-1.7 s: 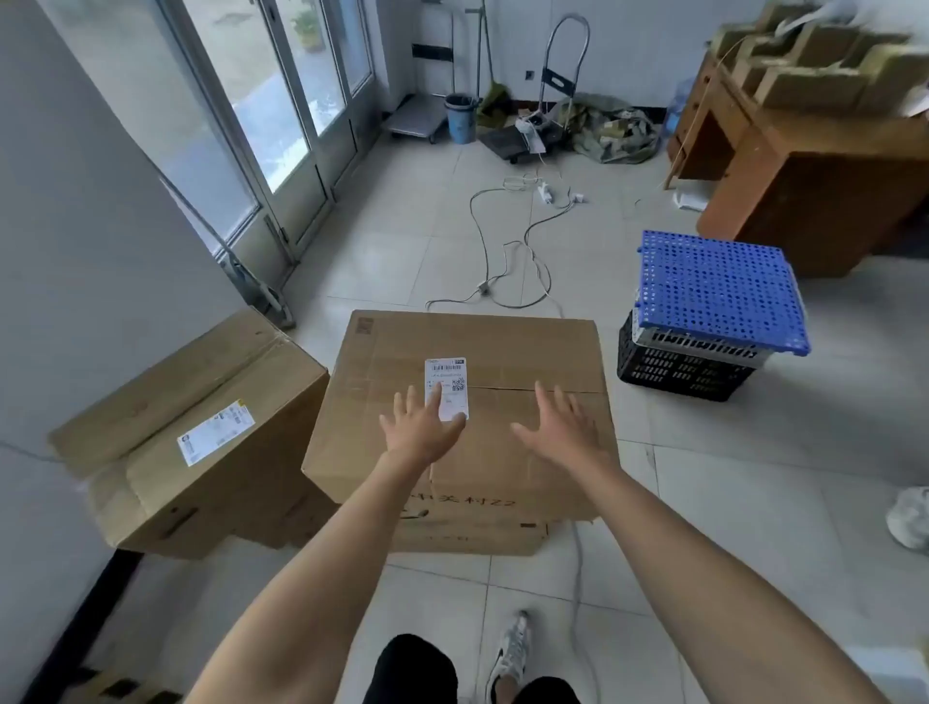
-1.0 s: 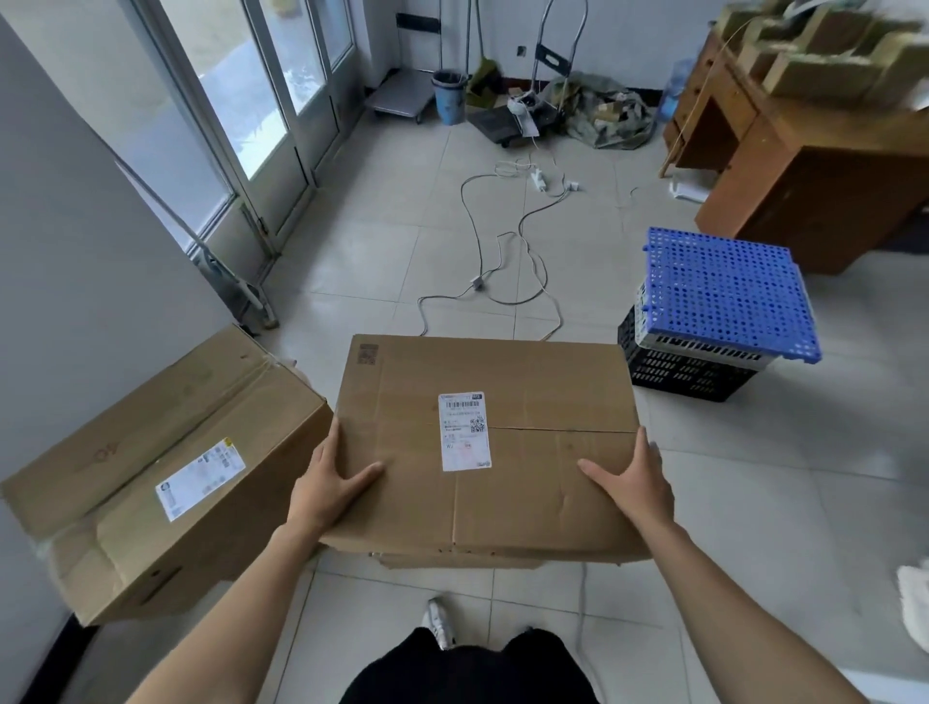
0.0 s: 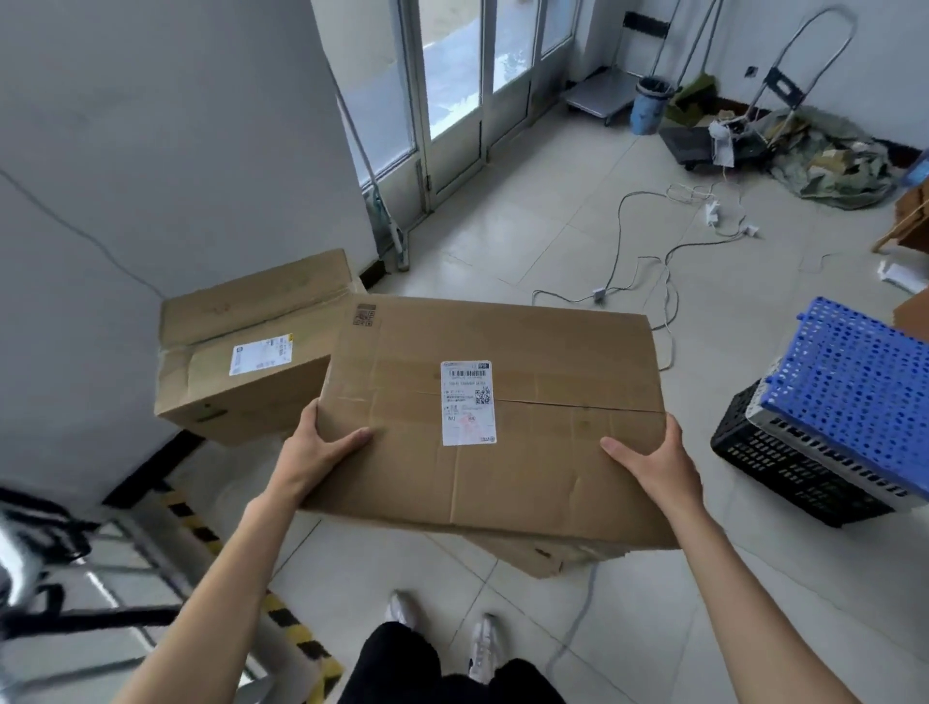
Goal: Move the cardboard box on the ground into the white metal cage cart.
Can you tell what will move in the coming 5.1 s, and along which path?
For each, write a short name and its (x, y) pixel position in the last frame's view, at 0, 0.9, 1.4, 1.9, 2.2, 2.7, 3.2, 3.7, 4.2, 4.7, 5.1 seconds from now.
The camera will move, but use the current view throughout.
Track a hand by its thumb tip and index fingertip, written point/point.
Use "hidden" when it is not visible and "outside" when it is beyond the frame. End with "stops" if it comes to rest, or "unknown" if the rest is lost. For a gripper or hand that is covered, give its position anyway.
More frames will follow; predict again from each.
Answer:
large brown cardboard box with white label: (491, 415) outside outside outside outside outside outside outside outside outside outside
left hand: (371, 430)/(328, 400) outside outside outside outside outside outside outside outside outside outside
right hand: (602, 439)/(661, 416) outside/(117, 542) outside outside outside outside/(25, 614) (85, 646)/(125, 596) (96, 700)/(105, 646) (67, 664)/(81, 613) (51, 644)/(66, 597) outside

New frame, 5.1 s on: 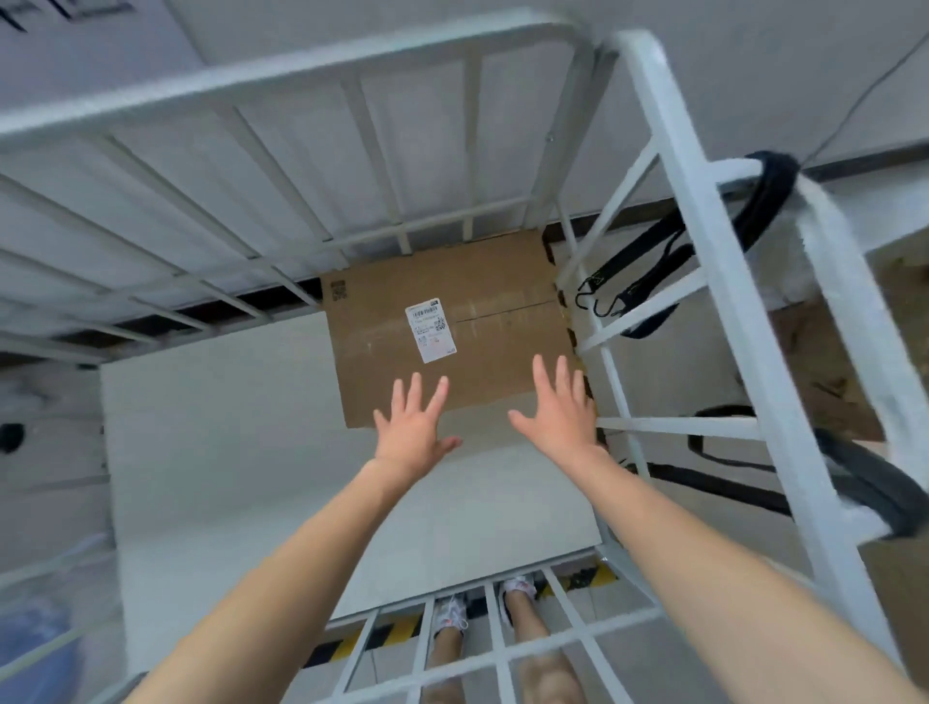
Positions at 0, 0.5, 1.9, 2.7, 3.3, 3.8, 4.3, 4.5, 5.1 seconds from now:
cardboard box with dark seam and yellow-marked label: outside outside outside outside outside outside outside (870, 633) outside
left hand: (459, 437)/(441, 374) (873, 685)/(841, 520) outside outside outside unknown
right hand: (511, 410)/(542, 353) (834, 681)/outside outside outside outside unknown

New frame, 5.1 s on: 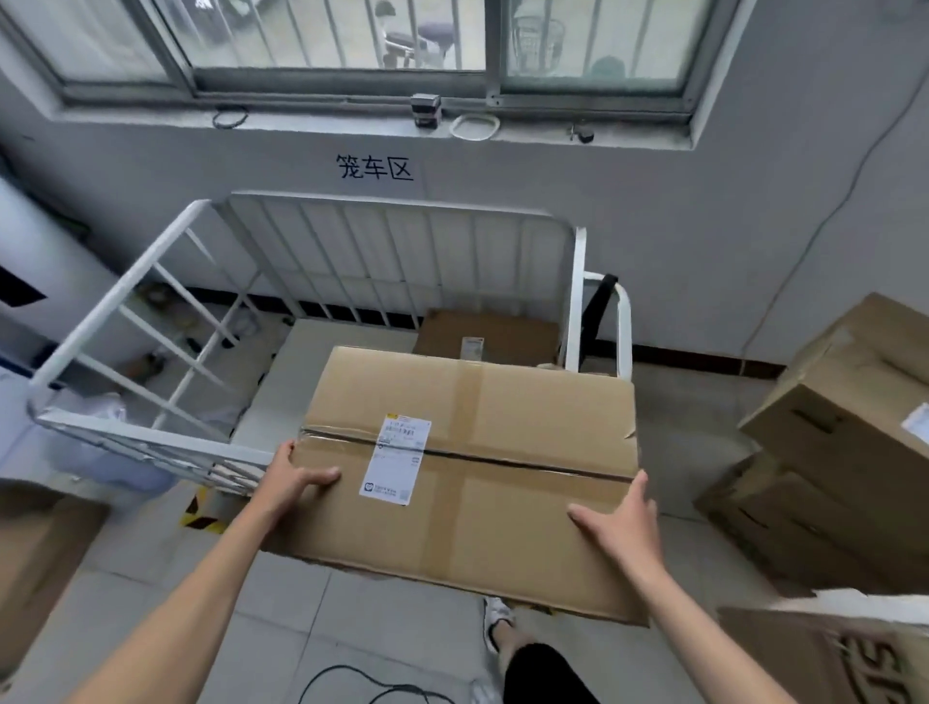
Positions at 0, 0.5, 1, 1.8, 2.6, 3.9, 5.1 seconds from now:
cardboard box with dark seam and yellow-marked label: (464, 472) (414, 348) (432, 424) (466, 482) (504, 514) stops
crumpled cardboard box covered in clear tape: (842, 653) (842, 653) (842, 653) (842, 653) (842, 653) (842, 653) outside
left hand: (337, 481)/(308, 452) (301, 341)/(274, 327) (343, 383)/(328, 371) (404, 443)/(382, 437) (430, 441)/(419, 410) outside outside
right hand: (569, 508)/(647, 475) (495, 354)/(561, 331) (481, 419)/(530, 411) (509, 465)/(545, 450) (485, 455)/(508, 425) outside outside

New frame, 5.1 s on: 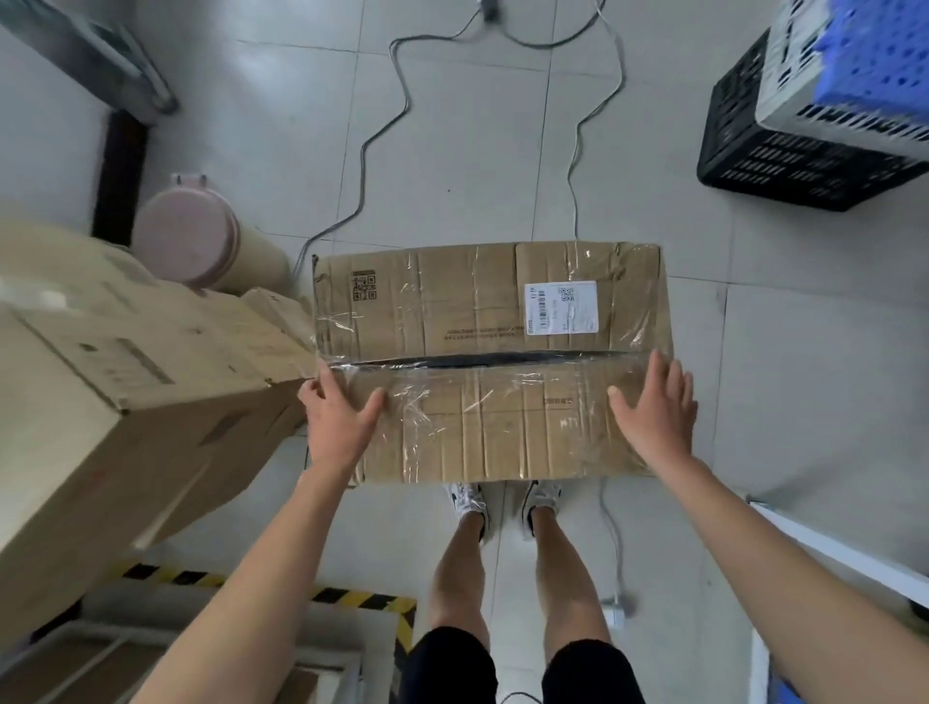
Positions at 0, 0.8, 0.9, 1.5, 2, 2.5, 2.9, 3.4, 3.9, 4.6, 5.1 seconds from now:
crumpled cardboard box covered in clear tape: (491, 363) (569, 379) (598, 392) outside outside outside outside outside outside outside outside
left hand: (384, 392)/(323, 363) (414, 417)/(341, 398) (424, 440)/(341, 416) outside unknown
right hand: (611, 388)/(659, 351) (706, 386)/(767, 326) (756, 394)/(823, 320) (781, 590)/(827, 324) outside outside outside outside outside outside outside

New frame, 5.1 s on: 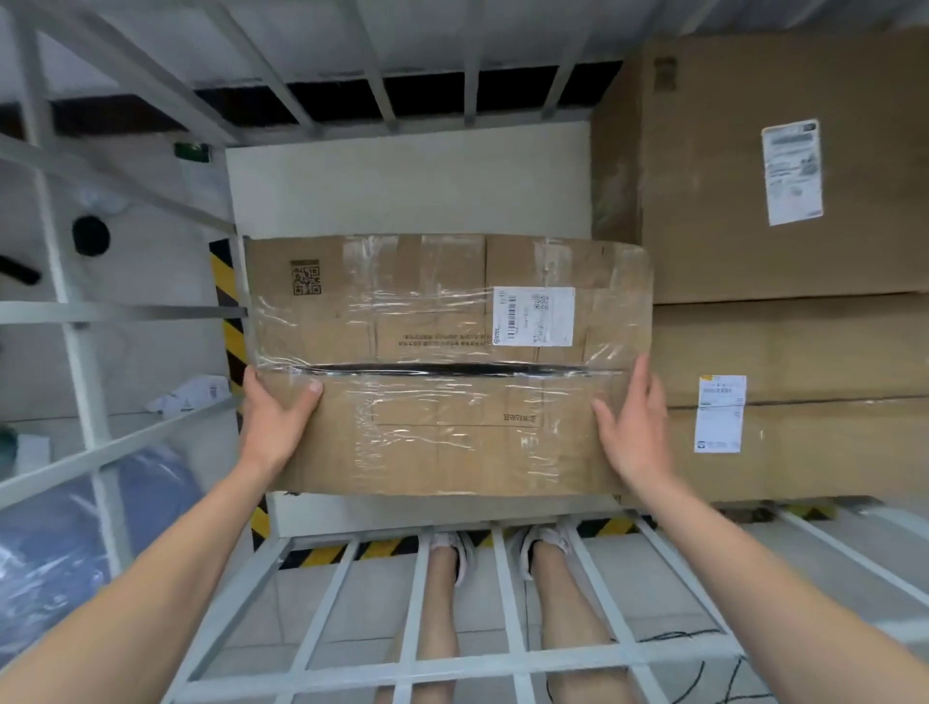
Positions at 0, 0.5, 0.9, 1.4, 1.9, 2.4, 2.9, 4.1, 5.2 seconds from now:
crumpled cardboard box covered in clear tape: (447, 366) (450, 328) (438, 181) (466, 186) stops
left hand: (319, 383)/(254, 366) (425, 399)/(386, 320) (414, 261)/(381, 181) (481, 319)/(460, 245) outside unknown
right hand: (593, 400)/(645, 352) (508, 403)/(550, 335) (507, 265)/(545, 194) (608, 324)/(632, 247) outside unknown

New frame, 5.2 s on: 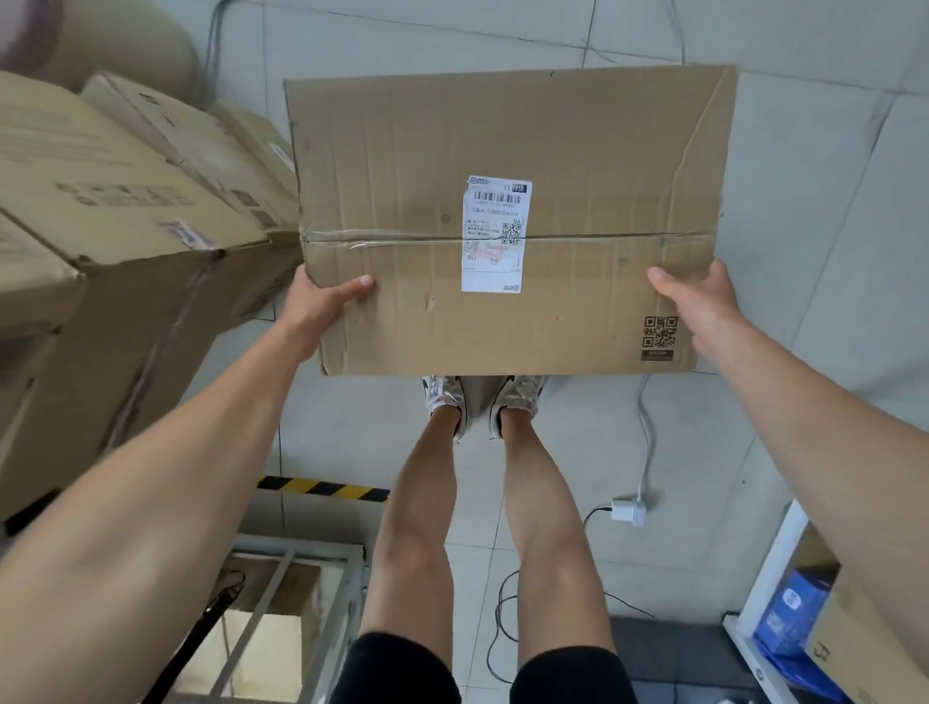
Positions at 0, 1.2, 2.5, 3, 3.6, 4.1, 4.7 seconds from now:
smooth cardboard box with corner QR code: (508, 232) outside outside outside outside outside outside

